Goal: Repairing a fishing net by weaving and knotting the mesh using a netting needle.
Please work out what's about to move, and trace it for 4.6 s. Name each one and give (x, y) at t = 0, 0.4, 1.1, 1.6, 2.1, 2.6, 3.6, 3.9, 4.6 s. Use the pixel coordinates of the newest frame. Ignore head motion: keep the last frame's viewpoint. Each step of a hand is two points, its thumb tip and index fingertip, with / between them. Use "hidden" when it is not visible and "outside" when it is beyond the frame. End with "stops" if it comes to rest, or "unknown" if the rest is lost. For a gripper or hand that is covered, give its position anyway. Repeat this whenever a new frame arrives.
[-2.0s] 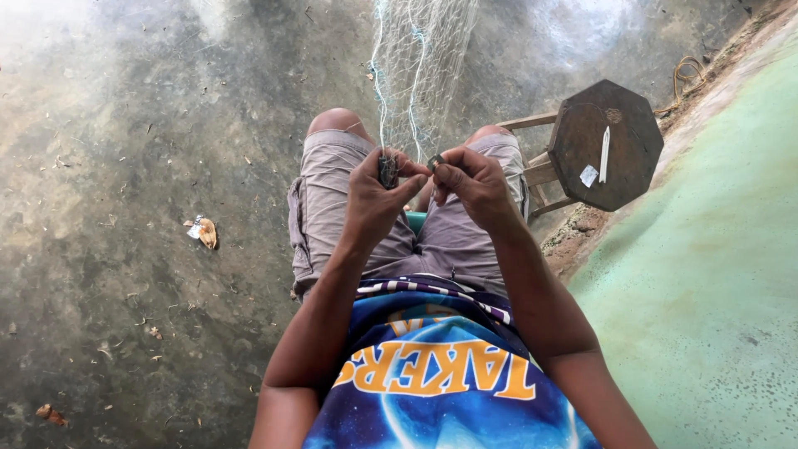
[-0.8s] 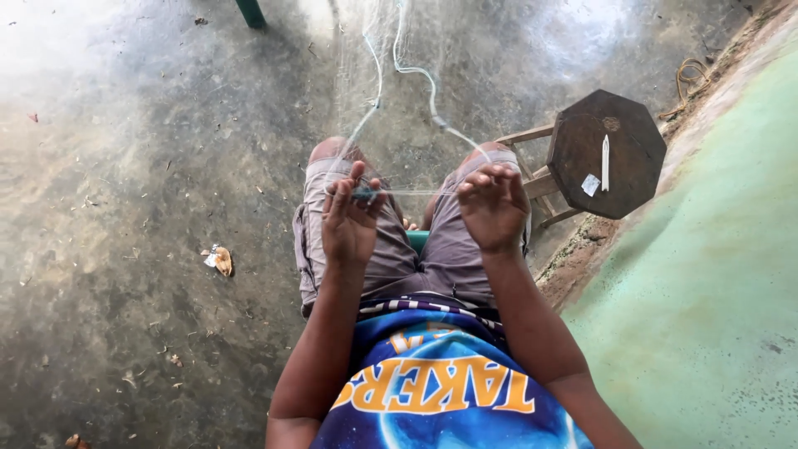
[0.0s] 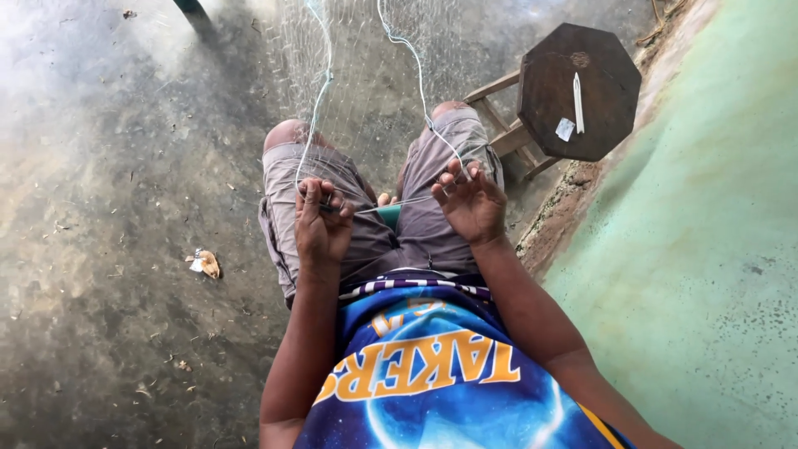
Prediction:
fishing net with light blue rope: (374, 97) (357, 104) (379, 118) (396, 118) (405, 121) (390, 117) (397, 114) (395, 114) (388, 108)
left hand: (309, 184)/(314, 182) (302, 198)/(303, 199) (345, 233)/(344, 219) (353, 213)/(356, 211) (412, 232)/(397, 202) (360, 192)/(354, 188) (363, 198)/(360, 197) (362, 201)/(359, 200) (340, 203)/(340, 205)
right hand: (482, 173)/(477, 174) (471, 182)/(467, 182) (503, 195)/(498, 199) (512, 198)/(508, 200) (506, 200)/(500, 201) (511, 196)/(505, 199) (521, 196)/(515, 199) (518, 194)/(512, 198) (502, 196)/(496, 200)

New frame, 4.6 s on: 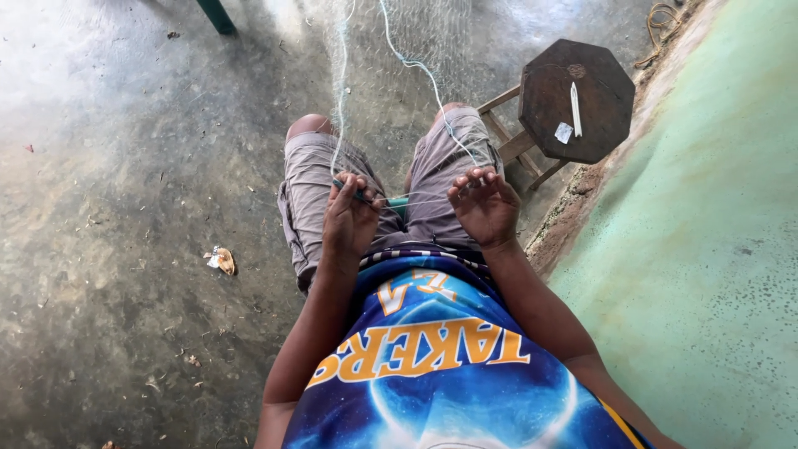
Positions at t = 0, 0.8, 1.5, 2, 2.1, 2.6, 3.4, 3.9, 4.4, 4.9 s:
fishing net with light blue rope: (397, 94) (388, 82) (375, 86) (361, 57) (360, 41) (371, 31) (381, 21) (359, 26) (356, 25) (368, 47)
white netting needle: (576, 110) (576, 110) (576, 110) (576, 110) (576, 110) (574, 99) (439, 124) (423, 117) (450, 126) (596, 76)
left hand: (351, 179)/(351, 181) (326, 172)/(324, 171) (299, 199)/(296, 199) (328, 182)/(318, 177) (326, 177)/(314, 170) (331, 166)/(326, 162) (377, 138)/(366, 128) (378, 153)/(359, 150) (389, 157)/(372, 158) (356, 169)/(347, 168)
right hand: (499, 178)/(493, 180) (495, 174)/(490, 177) (499, 166)/(495, 169) (531, 116)/(530, 119) (542, 101)/(541, 105) (573, 99)/(577, 103) (437, 128)/(443, 125) (425, 127)/(432, 116) (445, 128)/(436, 119) (590, 77)/(576, 68)

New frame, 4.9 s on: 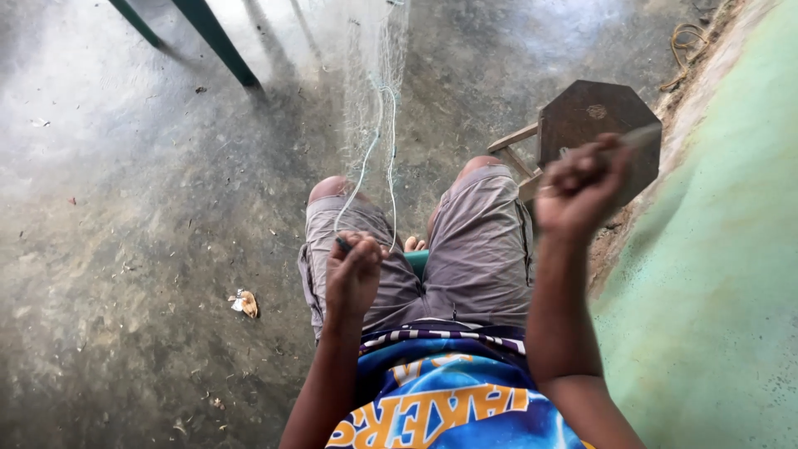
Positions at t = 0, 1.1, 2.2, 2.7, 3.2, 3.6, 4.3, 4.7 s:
fishing net with light blue rope: (377, 125) (411, 136) (406, 135) (397, 132) (370, 134) (330, 145) (346, 141) (345, 139)
white netting needle: (617, 147) (512, 231) (506, 225) (475, 229) (445, 222) (424, 228) (379, 238) (380, 235)
left hand: (366, 244)/(357, 243) (376, 215)/(376, 211) (396, 241)/(393, 225) (370, 233)/(369, 220) (350, 254)/(350, 253) (337, 261)/(336, 259) (348, 255)/(347, 255) (350, 249)/(350, 251)
right hand: (610, 147)/(594, 137) (500, 222)/(491, 220) (492, 219)/(481, 221) (463, 226)/(453, 230) (433, 220)/(426, 227) (412, 242)/(414, 227) (376, 245)/(380, 231) (374, 240)/(382, 226)

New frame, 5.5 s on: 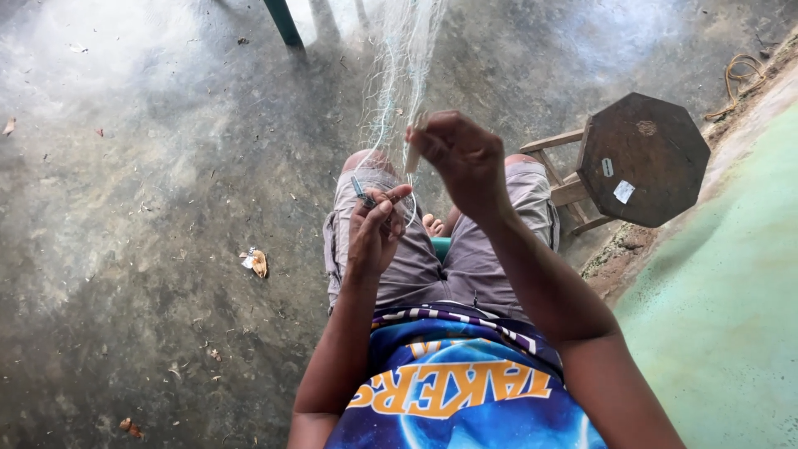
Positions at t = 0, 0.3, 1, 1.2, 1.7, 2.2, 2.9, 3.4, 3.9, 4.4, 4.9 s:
fishing net with light blue rope: (399, 94) (393, 101) (389, 107) (378, 110) (380, 110) (410, 102) (403, 97) (376, 102) stops
white netting needle: (415, 142) (426, 134) (478, 154) (536, 131) (413, 198) (474, 149) (465, 195) (462, 227) (446, 220) stops
left hand: (388, 202)/(383, 200) (385, 201)/(380, 196) (386, 203)/(381, 196) (370, 199)/(365, 193) (373, 191)/(369, 183) (438, 216)/(427, 180) (413, 183)/(401, 171) (397, 183)/(385, 173) (400, 181)/(387, 172) (397, 180)/(384, 171) (390, 185)/(385, 181)
right hand: (411, 137)/(412, 133) (424, 131)/(422, 130) (461, 165)/(434, 158) (524, 147)/(488, 126) (413, 211)/(414, 197) (478, 148)/(474, 139) (467, 191)/(465, 177) (461, 224)/(456, 209) (451, 225)/(450, 211) (450, 230)/(450, 216) (450, 226)/(450, 218)

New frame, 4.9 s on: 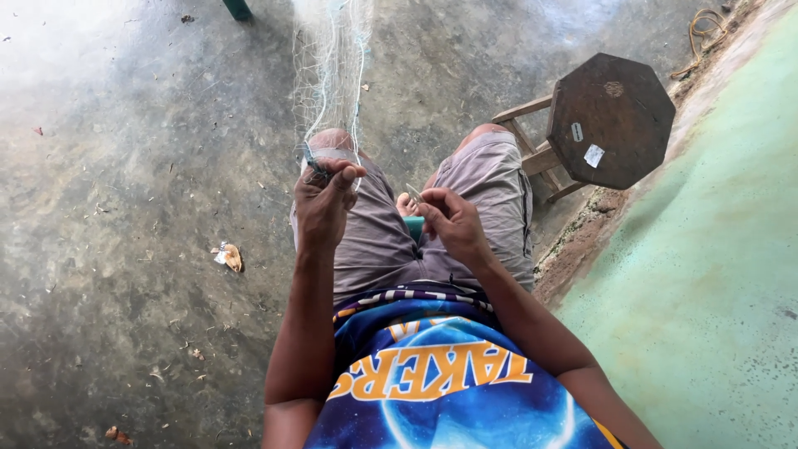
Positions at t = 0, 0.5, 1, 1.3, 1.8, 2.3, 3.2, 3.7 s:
fishing net with light blue rope: (333, 81) (334, 80) (340, 84) (334, 86) (333, 85) (323, 79) (354, 71) (393, 77)
white netting needle: (418, 198) (415, 205) (407, 225) (409, 227) (419, 235) (544, 159) (415, 177) (462, 190)
left hand: (352, 167)/(346, 163) (344, 158)/(339, 157) (354, 158)/(349, 155) (342, 157)/(339, 154) (334, 146)/(329, 144) (320, 154)/(317, 155) (339, 170)/(354, 170) (359, 159)/(369, 164)
right hand: (420, 205)/(419, 197) (420, 214)/(420, 207) (411, 228)/(407, 221) (410, 228)/(407, 223) (425, 231)/(420, 221) (565, 153)/(565, 145) (421, 157)/(415, 160) (474, 173)/(467, 174)

